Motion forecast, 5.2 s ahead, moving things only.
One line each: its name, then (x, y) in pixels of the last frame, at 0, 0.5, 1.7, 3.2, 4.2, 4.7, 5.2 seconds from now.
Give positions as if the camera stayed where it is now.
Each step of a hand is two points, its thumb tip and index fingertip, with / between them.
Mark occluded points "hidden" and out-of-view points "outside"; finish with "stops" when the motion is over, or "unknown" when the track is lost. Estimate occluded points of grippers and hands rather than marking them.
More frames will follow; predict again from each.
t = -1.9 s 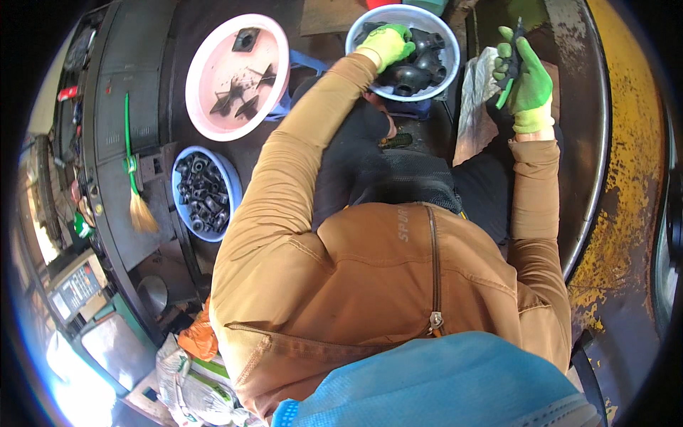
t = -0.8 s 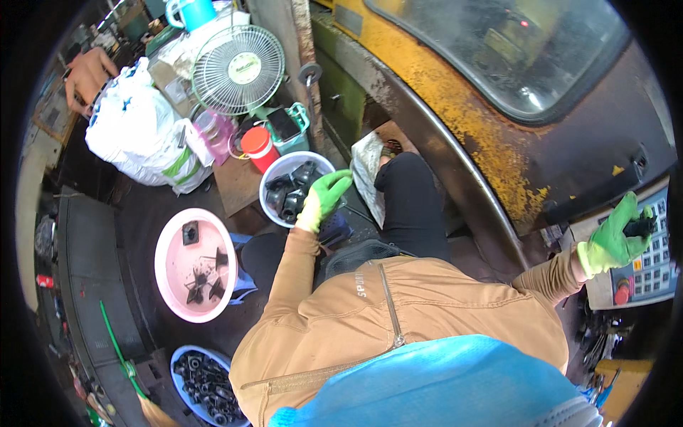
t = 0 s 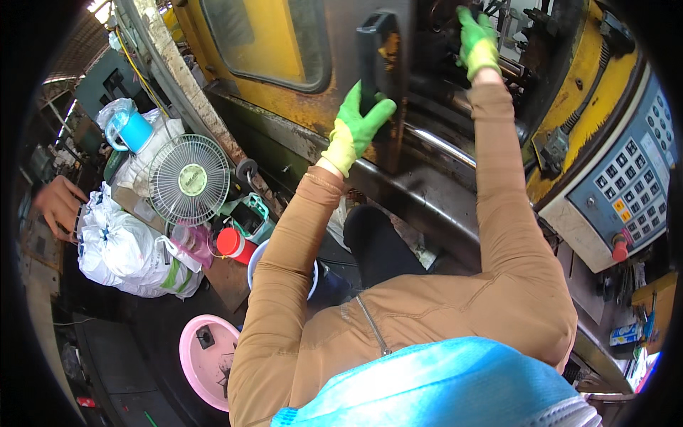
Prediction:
green-handled cutting pliers: hidden hidden hidden (293, 88) (391, 96) (469, 119) (493, 122)
yellow and grey sliding machine door with window: (299, 64) (256, 59) (258, 70) (263, 49) (347, 87) (402, 104) (406, 122)
black molded plastic part with square flange: hidden hidden hidden (214, 251) (229, 256) (245, 261) (246, 308)
left hand: (391, 107)/(373, 83) (302, 82)/(302, 92) (294, 83)/(294, 86) (220, 221)/(190, 214) (249, 242)/(195, 239) (254, 252)/(210, 245) (250, 303)/(236, 290)
right hand: (459, 11)/(463, 18) (462, 12)/(463, 16) (459, 5)/(466, 6) (273, 60)/(277, 64) (392, 73)/(374, 73) (489, 100)/(463, 98) (515, 101)/(492, 100)

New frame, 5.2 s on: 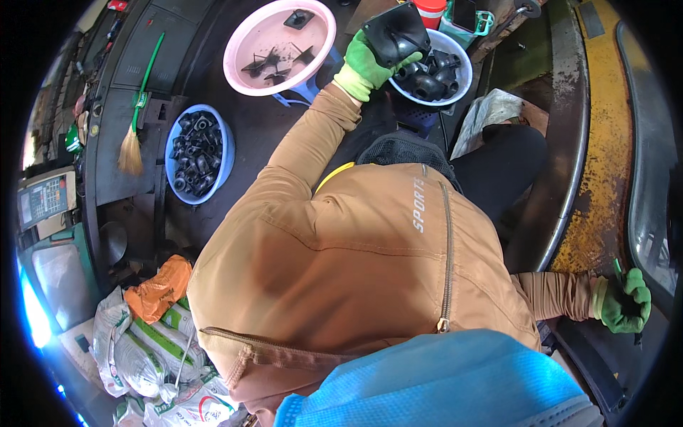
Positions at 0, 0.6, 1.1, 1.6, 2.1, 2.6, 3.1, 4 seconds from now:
green-handled cutting pliers: (629, 299) (627, 305) (623, 295) (623, 297) (625, 303) (621, 301) (622, 302) (610, 322)
black molded plastic part with square flange: (396, 35) (356, 57) (297, 53) (294, 37) stops
left hand: (406, 38)/(406, 19) (381, 76)/(366, 45) (306, 55)/(294, 50) (315, 33)/(318, 29) (379, 49)/(391, 55) (375, 54)/(386, 60) (373, 53)/(382, 60) (458, 73)/(450, 62)
right hand: (639, 325)/(643, 300) (636, 334)/(639, 318) (644, 317)/(646, 301) (645, 320)/(646, 303) (639, 333)/(638, 321) (636, 329)/(628, 324) (632, 332)/(631, 323) (630, 349)/(630, 338)

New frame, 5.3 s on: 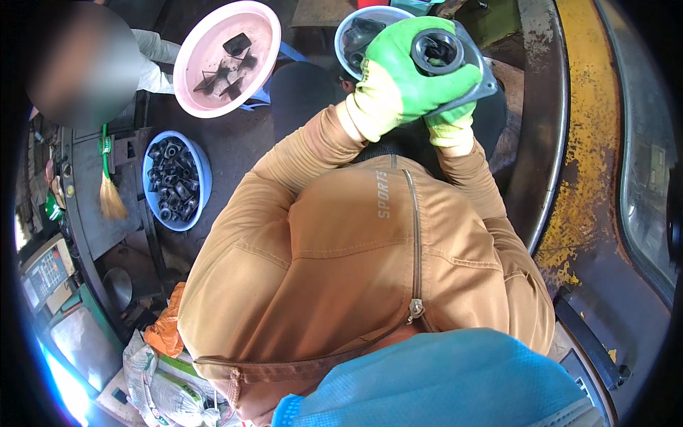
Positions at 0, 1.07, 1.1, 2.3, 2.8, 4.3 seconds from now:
green-handled cutting pliers: hidden (434, 96) (436, 95) (430, 48) (446, 98) hidden
black molded plastic part with square flange: (448, 66) (427, 43) (427, 42) (410, 38) (409, 18) (453, 66)
left hand: (475, 82)/(451, 36) (458, 59)/(448, 8) (456, 58)/(451, 19) (410, 43)/(422, 12) (420, 33)/outside (432, 87)/(461, 39)
right hand: (426, 66)/(427, 41) (453, 51)/(444, 45) (453, 50)/(443, 43) (426, 59)/(427, 46) (463, 48)/(439, 54) (418, 77)/(432, 37)

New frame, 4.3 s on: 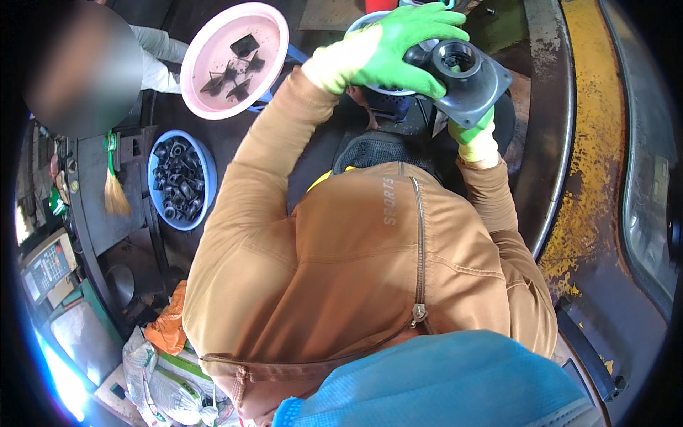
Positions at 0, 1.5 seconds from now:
left hand: (440, 97)/(469, 49) (474, 99)/(477, 52)

